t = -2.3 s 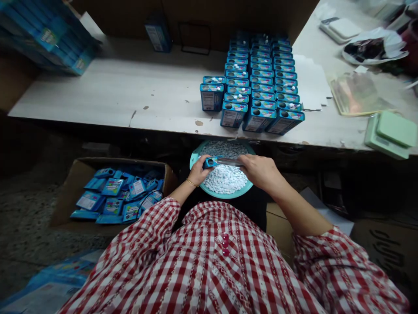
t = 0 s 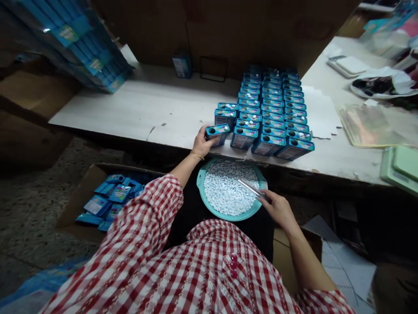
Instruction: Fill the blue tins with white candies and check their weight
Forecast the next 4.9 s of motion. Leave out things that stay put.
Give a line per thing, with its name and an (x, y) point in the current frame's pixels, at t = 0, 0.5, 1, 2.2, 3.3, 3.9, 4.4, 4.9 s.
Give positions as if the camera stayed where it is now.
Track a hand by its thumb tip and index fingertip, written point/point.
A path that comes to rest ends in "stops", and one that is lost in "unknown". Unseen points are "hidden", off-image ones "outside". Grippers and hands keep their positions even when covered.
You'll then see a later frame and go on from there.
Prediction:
metal scoop: (251, 189) (239, 192) (236, 191) (230, 188) (235, 182) (232, 191) (238, 183) (231, 182)
blue candy tin: hidden hidden hidden (189, 196) (218, 182) (221, 183) (213, 179) (219, 182)
left hand: (218, 138)/(212, 126) (153, 169)/(147, 166) (172, 193)/(170, 189) (192, 200)/(192, 189) (220, 187)/(220, 177) (220, 183)/(218, 177) (214, 184)/(212, 176) (220, 186)/(220, 177)
right hand: (259, 198)/(257, 191) (245, 200)/(246, 194) (240, 198)/(244, 194) (229, 193)/(228, 187) (249, 187)/(246, 187) (232, 192)/(231, 188) (247, 191)/(245, 185) (243, 185)/(241, 186)

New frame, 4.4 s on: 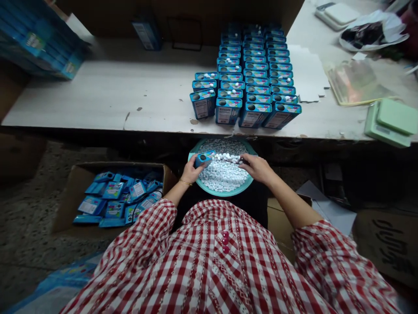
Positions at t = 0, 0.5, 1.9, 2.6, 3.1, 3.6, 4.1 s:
metal scoop: (229, 159) (220, 158) (224, 161) (234, 168) (225, 166) (223, 160) (225, 156)
left hand: (205, 165)/(202, 157) (212, 166)/(211, 156) (210, 166)/(209, 157) (208, 167)/(205, 158) (198, 165)/(194, 156) (209, 167)/(208, 158) (205, 166)/(203, 156)
right hand: (238, 166)/(236, 160) (233, 159)/(231, 160) (235, 165)/(234, 161) (240, 171)/(239, 169) (231, 170)/(230, 164) (233, 165)/(230, 159) (239, 162)/(237, 157)

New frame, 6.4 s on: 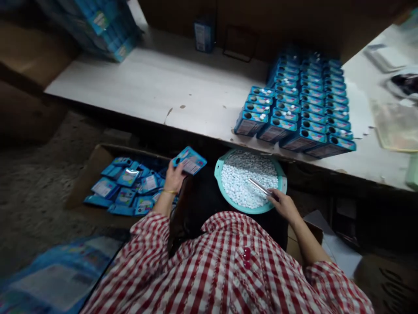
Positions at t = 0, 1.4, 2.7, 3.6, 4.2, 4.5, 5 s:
metal scoop: (261, 188) (269, 182) (260, 179) (272, 182) (250, 181) (266, 180) (265, 181)
blue candy tin: hidden (244, 175) (230, 174) (241, 175) (228, 170) (239, 174) (241, 176)
right hand: (268, 197)/(266, 192) (277, 189)/(273, 180) (266, 187)/(262, 180) (281, 191)/(278, 185) (255, 188)/(253, 181) (274, 188)/(269, 180) (277, 186)/(271, 183)

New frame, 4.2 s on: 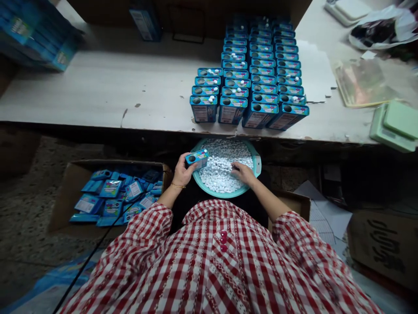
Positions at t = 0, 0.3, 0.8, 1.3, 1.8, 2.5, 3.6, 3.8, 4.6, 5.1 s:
metal scoop: (225, 166) (232, 161) (225, 161) (221, 167) (230, 163) (238, 161) (239, 174) (237, 175) (236, 166) (236, 166)
blue candy tin: (204, 108) (204, 108) (204, 108) (204, 108) (204, 108) (204, 108) (207, 102) (205, 100) (205, 99) hidden
blue candy tin: (197, 160) (210, 161) (212, 162) (200, 160) (207, 161) (214, 163) (206, 120) (204, 117) (206, 115) (209, 85)
blue candy tin: (207, 82) (207, 82) (207, 82) (207, 82) (207, 82) (207, 82) (209, 76) (207, 73) (205, 70) hidden
blue candy tin: (209, 72) (209, 72) (209, 72) (209, 72) (209, 72) (209, 72) (209, 72) (209, 72) (209, 69) (203, 42)
left hand: (197, 164)/(192, 155) (211, 166)/(208, 157) (214, 167)/(213, 158) (200, 165)/(195, 156) (208, 166)/(204, 157) (212, 169)/(210, 159) (210, 123)/(219, 84) (206, 120)/(217, 83) (208, 118)/(215, 85) (205, 88)/(209, 61)
right hand: (232, 171)/(230, 165) (242, 168)/(237, 161) (239, 165)/(236, 164) (223, 172)/(220, 168) (239, 169)/(235, 163) (249, 169)/(247, 163) (248, 178)/(244, 174) (248, 179)/(242, 174) (225, 115)/(222, 106) (196, 45)/(200, 46)

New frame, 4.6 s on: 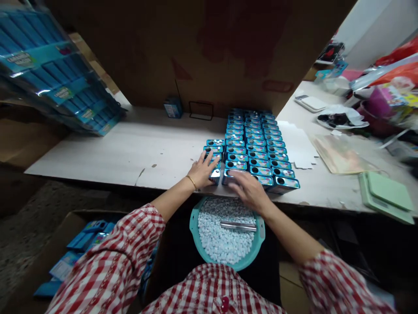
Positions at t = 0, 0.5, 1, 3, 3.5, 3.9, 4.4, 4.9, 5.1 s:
metal scoop: (238, 227) (238, 227) (238, 227) (236, 237) (235, 229) (237, 231) (227, 225) (231, 224) (232, 226)
blue candy tin: (212, 160) hidden hidden hidden hidden (219, 125) stops
blue candy tin: (211, 167) hidden hidden hidden hidden (219, 127) stops
blue candy tin: (211, 176) (214, 149) (220, 132) stops
blue candy tin: hidden hidden hidden hidden (157, 241) (188, 273) (199, 268) (205, 225) (210, 228)
blue candy tin: (213, 151) hidden hidden hidden hidden (220, 121) stops
blue candy tin: (216, 143) (211, 122) hidden hidden hidden (221, 117) stops
left hand: (213, 182)/(220, 157) (211, 154)/(216, 136) (218, 141)/(216, 122) unknown
right hand: (228, 185)/(225, 176) (207, 129)/(209, 127) (228, 116)/(228, 110) (243, 248)/(246, 241) (243, 239)/(242, 231) (242, 236)/(240, 232) (227, 231)/(226, 222) (242, 235)/(238, 226) (241, 235)/(236, 226)

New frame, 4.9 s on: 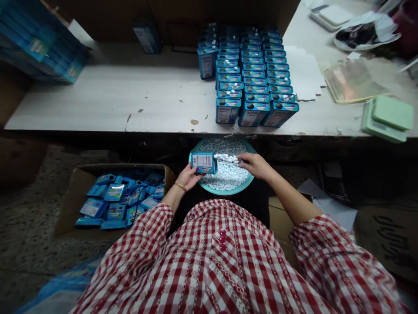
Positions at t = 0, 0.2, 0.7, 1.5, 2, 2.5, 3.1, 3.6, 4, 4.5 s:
metal scoop: (228, 159) (229, 159) (225, 160) (227, 168) (229, 158) (221, 157) (227, 168) (228, 160) (223, 158) (236, 168)
blue candy tin: (203, 163) (209, 164) (211, 168) (215, 165) (201, 160) (207, 162) (215, 163) (200, 161) (206, 163) (208, 162)
left hand: (198, 164)/(198, 158) (203, 169)/(200, 158) (209, 174)/(208, 164) (214, 166)/(211, 162) (200, 166)/(196, 158) (210, 168)/(208, 158) (213, 165)/(211, 160) (199, 167)/(195, 159) (208, 169)/(207, 159) (207, 166)/(204, 159)
right hand: (239, 165)/(234, 159) (237, 164)/(232, 159) (232, 160)/(229, 159) (227, 170)/(226, 167) (239, 165)/(236, 159) (234, 156)/(231, 157) (228, 170)/(226, 167) (238, 166)/(235, 160) (233, 162)/(232, 159) (241, 170)/(241, 167)

